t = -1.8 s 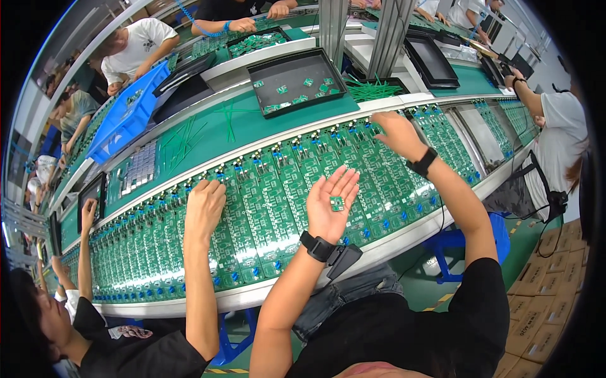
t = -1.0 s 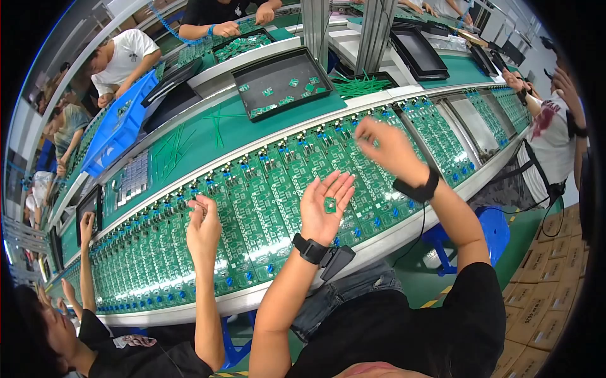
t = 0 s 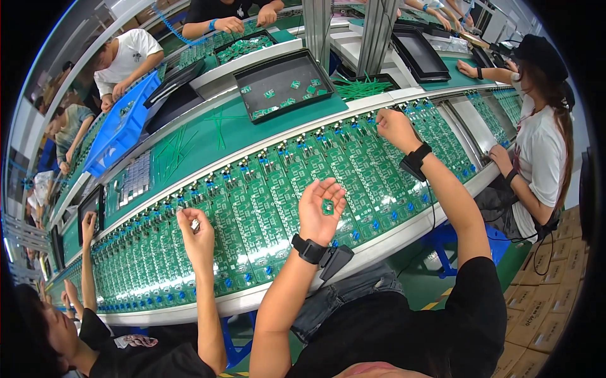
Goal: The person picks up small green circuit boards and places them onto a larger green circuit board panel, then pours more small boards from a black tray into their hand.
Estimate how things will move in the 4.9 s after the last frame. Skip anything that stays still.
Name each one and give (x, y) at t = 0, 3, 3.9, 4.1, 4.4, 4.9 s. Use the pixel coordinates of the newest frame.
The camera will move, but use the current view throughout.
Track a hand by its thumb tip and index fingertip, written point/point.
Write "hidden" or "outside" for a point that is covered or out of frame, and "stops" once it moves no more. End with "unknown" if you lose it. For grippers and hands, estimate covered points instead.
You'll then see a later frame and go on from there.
small green circuit board: (328, 207) (331, 203) (325, 199) (327, 193) (329, 181) (333, 161)
left hand: (317, 181)/(331, 181) (320, 178)/(333, 178) (309, 175)/(326, 168) (305, 174)/(324, 163) (297, 177)/(316, 166) (302, 175)/(315, 164)
right hand: (380, 127)/(380, 122) (378, 126)/(378, 123) (355, 151)/(355, 140) (336, 209)/(332, 197) (326, 204)/(323, 195) (338, 166)/(330, 156)

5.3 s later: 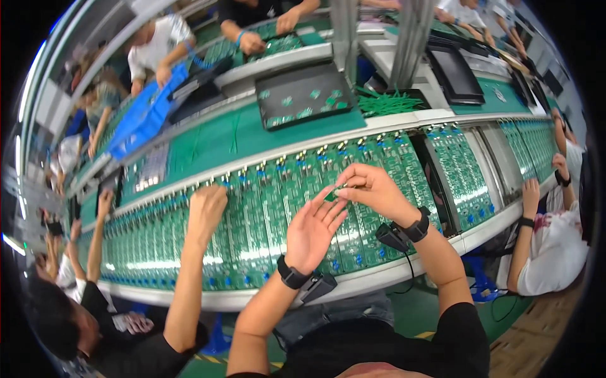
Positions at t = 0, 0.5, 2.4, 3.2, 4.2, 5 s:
black plastic tray: (305, 94) (305, 94) (305, 94) (305, 94) (307, 83) (289, 79)
bunch of small green circuit boards: (306, 111) (306, 111) (306, 111) (306, 111) (318, 99) (289, 121)
small green circuit board: (333, 195) (363, 158) (393, 149) (394, 147) hidden hidden
left hand: (309, 200)/(330, 190) (330, 211)/(342, 217) unknown
right hand: (345, 190)/(340, 183) (368, 162)/(365, 156) (397, 154)/(393, 146) (396, 153)/(392, 142) (356, 75)/(366, 77) (363, 63)/(366, 59)

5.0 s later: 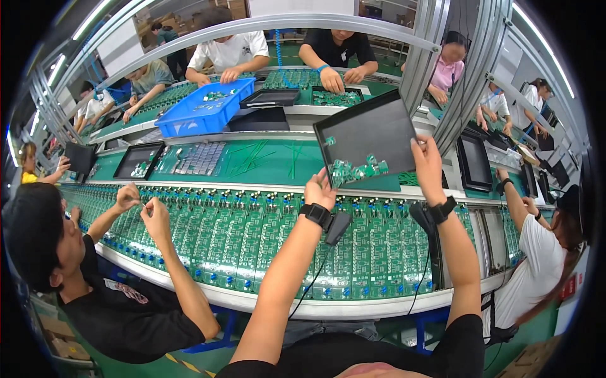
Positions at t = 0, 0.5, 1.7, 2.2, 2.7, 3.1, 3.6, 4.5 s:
black plastic tray: (367, 140) (367, 122) (340, 135) (366, 133) (385, 125) (397, 123) (382, 131) (375, 116)
bunch of small green circuit boards: (356, 170) (357, 152) hidden hidden (350, 153) (352, 148) (360, 147) (337, 160)
left hand: (316, 173)/(326, 167) (334, 153)/(344, 147) (327, 137)/(336, 137) (346, 132)/(356, 130) (341, 140)/(352, 140) (347, 134)/(354, 134) (353, 135)/(357, 130) (330, 147)/(335, 147)
right hand: (414, 143)/(415, 140) (401, 130)/(406, 125) (378, 153)/(371, 133) (408, 159)/(404, 138) (424, 149)/(425, 131) (435, 144)/(438, 129) (419, 153)/(417, 134) (411, 127)/(415, 118)

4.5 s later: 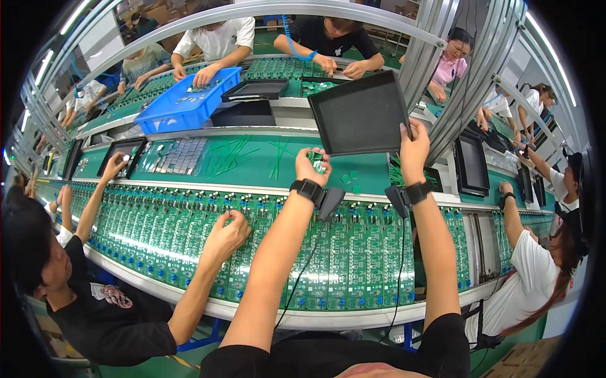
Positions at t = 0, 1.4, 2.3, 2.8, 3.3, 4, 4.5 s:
black plastic tray: (360, 115) (307, 141) (305, 134) (312, 143) stops
bunch of small green circuit boards: (316, 162) (318, 250) (322, 255) (322, 256) (321, 254) (323, 255) (337, 262)
small green circuit board: (347, 179) (347, 179) (347, 179) (347, 179) (347, 179) (348, 180) (345, 244)
left hand: (310, 147)/(315, 148) (311, 231)/(323, 228) (319, 239)/(328, 238) (319, 239)/(327, 238) (319, 239)/(327, 237) (319, 238)/(329, 237) (334, 245)/(345, 243)
right hand: (400, 129)/(405, 119) (343, 188)/(347, 180) (327, 148)/(328, 145) (347, 171)/(356, 166) (355, 190)/(364, 181) (345, 182)/(352, 175) (356, 250)/(351, 244)

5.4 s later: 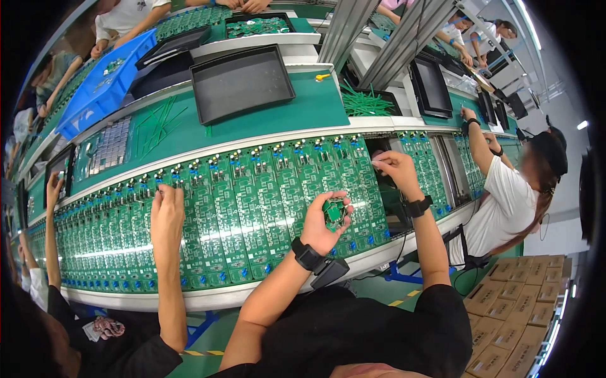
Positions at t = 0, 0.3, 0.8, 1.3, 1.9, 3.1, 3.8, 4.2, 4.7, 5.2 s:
small green circuit board: (375, 165) (369, 156) (365, 150) (364, 150) (360, 146) hidden hidden hidden hidden hidden
small green circuit board: hidden hidden hidden hidden hidden hidden (327, 220) (375, 155) (357, 155) (356, 152)
right hand: (375, 164)/(376, 160) (373, 160)/(370, 152) (370, 155)/(369, 149) (367, 153)/(368, 150) (364, 149)/(363, 147) (351, 215)/(344, 208) (346, 225)/(337, 221) (378, 160)/(378, 151) (364, 160)/(359, 151) (362, 155)/(357, 147)

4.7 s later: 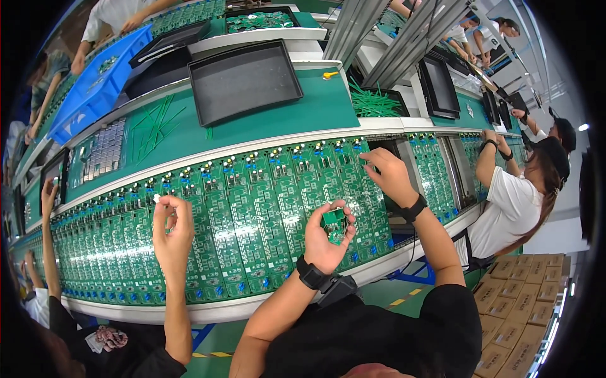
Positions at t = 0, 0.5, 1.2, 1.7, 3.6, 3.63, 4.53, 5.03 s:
bunch of small green circuit boards: (334, 225) (334, 224) (335, 223) (334, 224) (336, 225) (336, 225) (342, 217) (346, 216)
large green circuit board panel: (434, 176) (434, 176) (434, 176) (434, 176) (396, 185) (396, 185) (419, 184) (419, 184)
small green circuit board: hidden hidden hidden hidden hidden hidden (356, 205) (370, 194)
right hand: (370, 166)/(366, 156) (368, 161)/(363, 152) (367, 160)/(363, 152) (369, 161)/(365, 151) (407, 184)/(418, 190) (406, 184)/(418, 191) (366, 211)/(367, 202) (380, 198)/(381, 193)

